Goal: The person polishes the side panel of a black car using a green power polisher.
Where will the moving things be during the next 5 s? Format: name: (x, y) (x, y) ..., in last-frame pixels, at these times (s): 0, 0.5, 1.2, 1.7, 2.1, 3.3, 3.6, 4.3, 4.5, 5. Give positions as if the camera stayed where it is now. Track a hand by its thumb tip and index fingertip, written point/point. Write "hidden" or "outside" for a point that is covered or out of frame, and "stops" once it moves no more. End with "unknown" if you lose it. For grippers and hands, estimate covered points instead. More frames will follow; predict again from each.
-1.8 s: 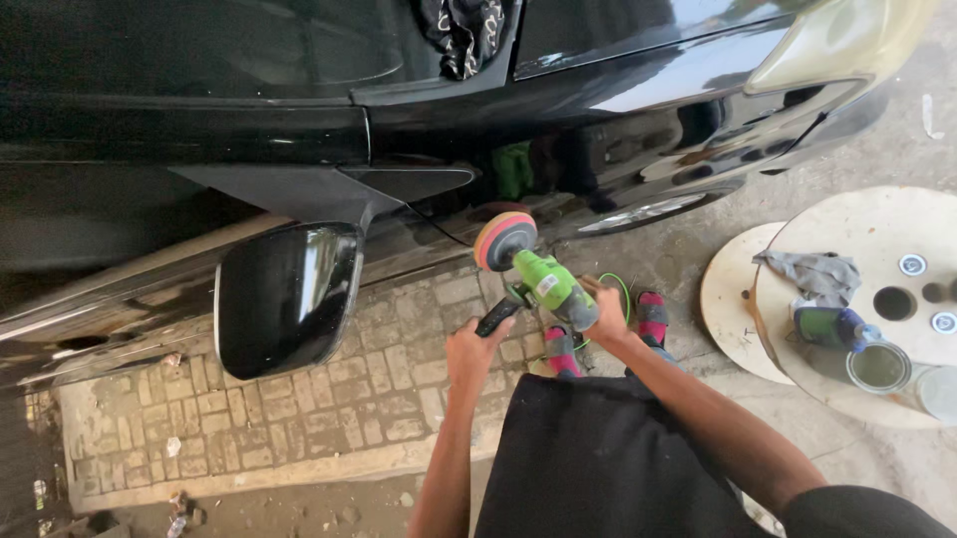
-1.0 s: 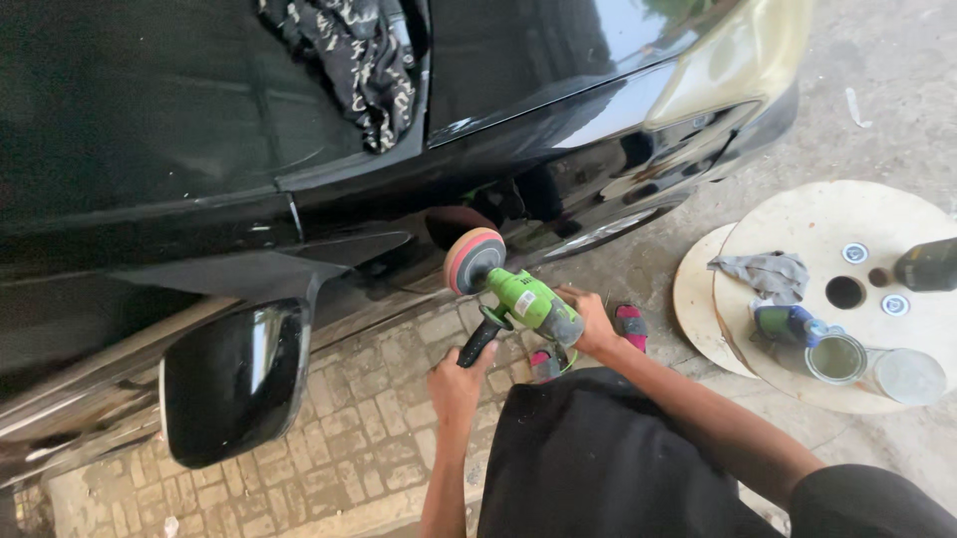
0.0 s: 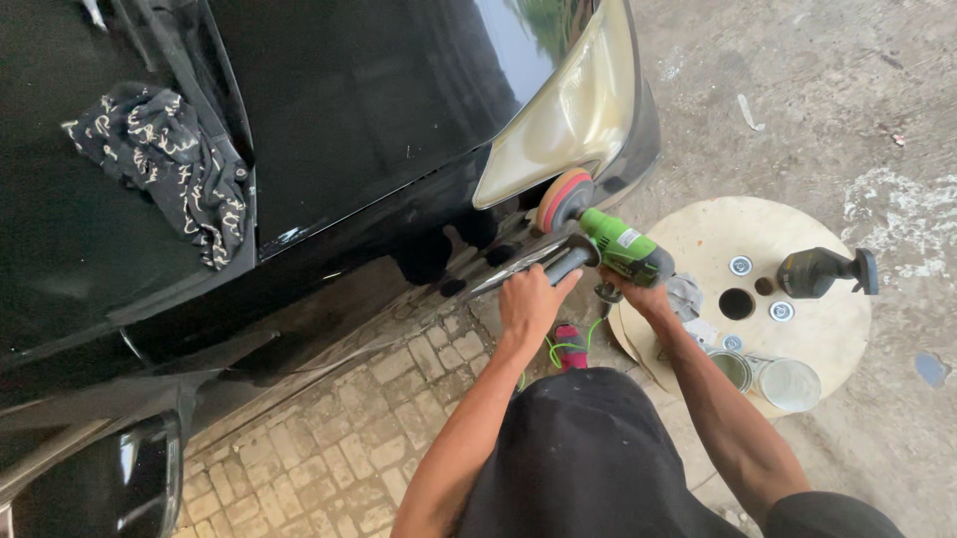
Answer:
green power polisher: (604, 233) (579, 244) (521, 224) (474, 234) (481, 209) (489, 186) (364, 236) (256, 297) (336, 250) (518, 196)
left hand: (579, 274)/(543, 286) (546, 290)/(510, 299) (484, 279)/(457, 304) (445, 298)/(428, 328) (448, 270)/(429, 305) (448, 249)/(434, 293) (327, 315)/(335, 352) (230, 385)/(252, 427) (302, 334)/(314, 365) (476, 248)/(453, 282)
right hand: (603, 271)/(607, 258) (583, 284)/(593, 261) (528, 257)/(543, 223) (499, 269)/(505, 222) (492, 244)/(501, 188) (508, 225)/(516, 184) (399, 270)/(402, 221) (299, 326)/(312, 289) (372, 282)/(385, 239) (531, 231)/(546, 216)

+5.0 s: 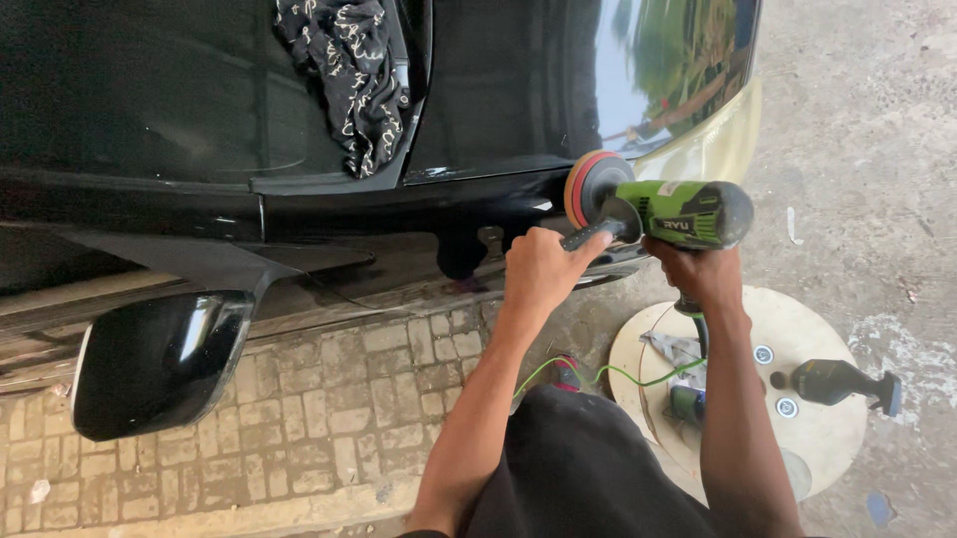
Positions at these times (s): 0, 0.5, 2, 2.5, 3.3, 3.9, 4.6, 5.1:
green power polisher: (653, 208) (491, 254) (539, 300) (384, 333) (580, 298) (608, 300) (411, 346) (451, 339)
left hand: (612, 238)/(565, 264) (439, 320)/(428, 329) (498, 339)/(470, 341) (356, 375)/(345, 376) (553, 339)/(521, 349) (575, 335)/(543, 339) (388, 388)/(372, 391) (426, 381)/(408, 384)
right hand: (645, 243)/(658, 235) (500, 296)/(512, 264) (548, 335)/(554, 312) (417, 369)/(412, 333) (590, 331)/(594, 313) (603, 332)/(612, 317) (435, 377)/(435, 350) (475, 372)/(476, 345)

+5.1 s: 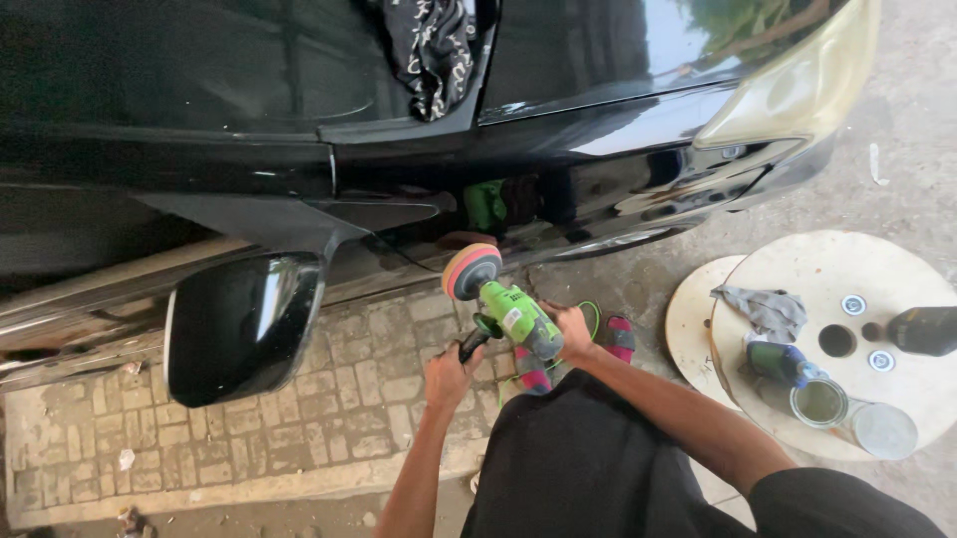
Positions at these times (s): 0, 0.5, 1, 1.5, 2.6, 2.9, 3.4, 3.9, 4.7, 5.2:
green power polisher: (504, 305) (640, 259) (680, 249) (545, 292) (530, 272) (445, 289) (495, 270) (599, 242) (526, 258) (670, 225)
left hand: (481, 349)/(462, 353) (619, 299)/(584, 309) (656, 282)/(616, 293) (519, 335)/(494, 343) (495, 319)/(466, 334) (418, 340)/(403, 356) (470, 321)/(449, 338) (559, 282)/(522, 290) (496, 308)/(464, 326) (636, 259)/(589, 264)
right hand: (532, 337)/(531, 310) (646, 294)/(651, 277) (672, 284)/(684, 261) (563, 324)/(564, 304) (558, 312)/(557, 289) (483, 334)/(476, 296) (529, 306)/(531, 281) (600, 289)/(614, 278) (553, 296)/(553, 267) (654, 265)/(668, 247)

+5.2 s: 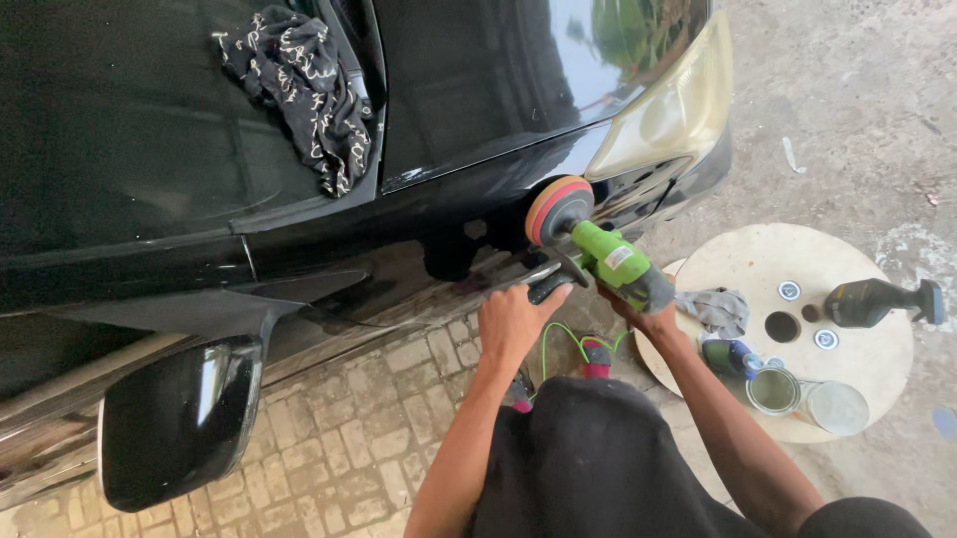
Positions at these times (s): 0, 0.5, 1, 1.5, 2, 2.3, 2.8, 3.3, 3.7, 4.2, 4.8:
green power polisher: (601, 247) (472, 293) (437, 285) (617, 219) (435, 259) (333, 276) (504, 204) (649, 151) (492, 194) (391, 230) (646, 137)
left hand: (567, 288)/(529, 295) (437, 345)/(410, 359) (403, 347)/(381, 368) (571, 261)/(538, 263) (384, 332)/(367, 334) (286, 353)/(274, 360) (456, 258)/(425, 272) (602, 182)/(564, 190) (441, 256)/(420, 264) (342, 300)/(326, 306) (606, 167)/(566, 181)
right hand: (597, 285)/(608, 265) (497, 332)/(500, 309) (470, 326)/(476, 306) (615, 263)/(628, 237) (459, 299)/(462, 272) (368, 322)/(390, 293) (527, 247)/(543, 232) (648, 187)/(666, 210) (511, 236)/(530, 216) (418, 269)/(445, 258) (645, 170)/(660, 184)

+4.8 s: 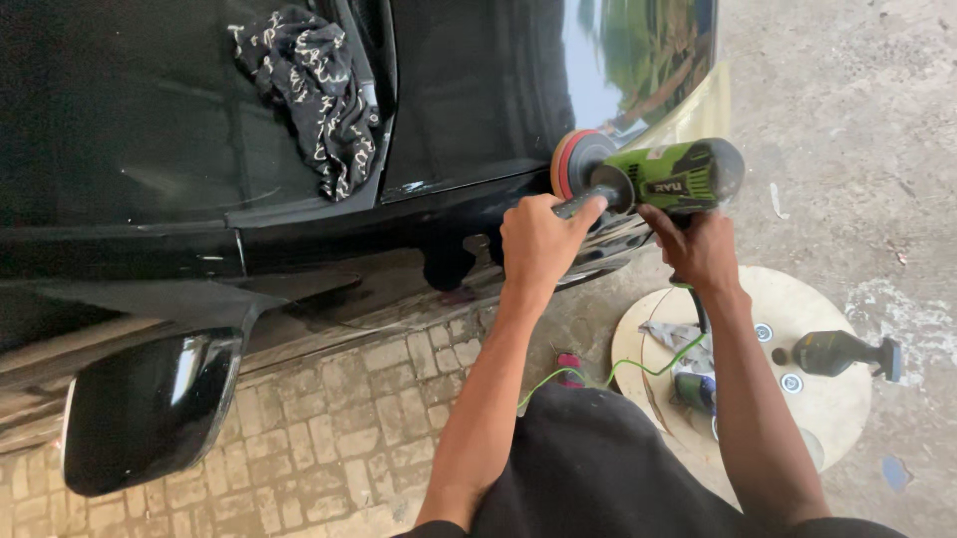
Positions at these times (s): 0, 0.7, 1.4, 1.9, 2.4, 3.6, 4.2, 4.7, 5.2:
green power polisher: (644, 175) (382, 293) (576, 285) (518, 314) (400, 350) (528, 317) (595, 293) (644, 268) (643, 274)
left hand: (603, 202)/(563, 209) (343, 358)/(325, 354) (541, 324)/(520, 316) (480, 351)/(463, 342) (376, 393)/(367, 382) (503, 358)/(486, 352) (576, 326)/(554, 323) (626, 292)/(598, 293) (628, 294)/(598, 292)
right hand: (640, 206)/(653, 220) (424, 339)/(420, 305) (583, 319)/(592, 294) (530, 342)/(536, 314) (431, 377)/(430, 352) (544, 352)/(546, 320) (591, 330)/(592, 318) (627, 301)/(629, 291) (621, 310)/(620, 299)

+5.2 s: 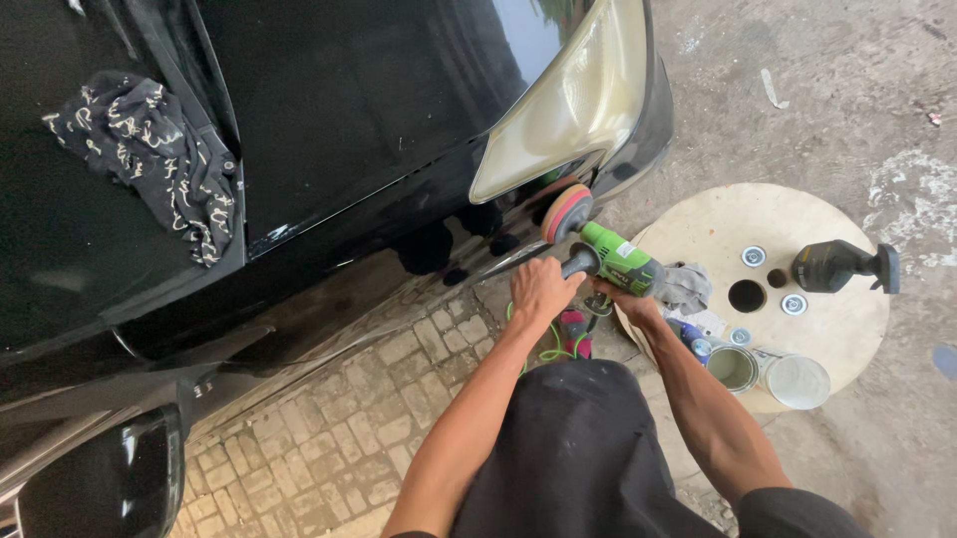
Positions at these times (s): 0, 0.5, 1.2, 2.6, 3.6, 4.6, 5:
green power polisher: (606, 245) (593, 254) (593, 246) (501, 303) (416, 357) (338, 376) (402, 353)
left hand: (583, 276)/(554, 278) (571, 284)/(544, 286) (569, 280)/(542, 281) (471, 349)/(452, 334) (416, 397)/(402, 395) (325, 426)/(311, 419) (373, 406)/(360, 402)
right hand: (594, 284)/(593, 271) (579, 291)/(579, 281) (580, 283)/(582, 273) (510, 329)/(515, 319) (442, 375)/(434, 351) (380, 407)/(372, 380) (442, 379)/(439, 356)

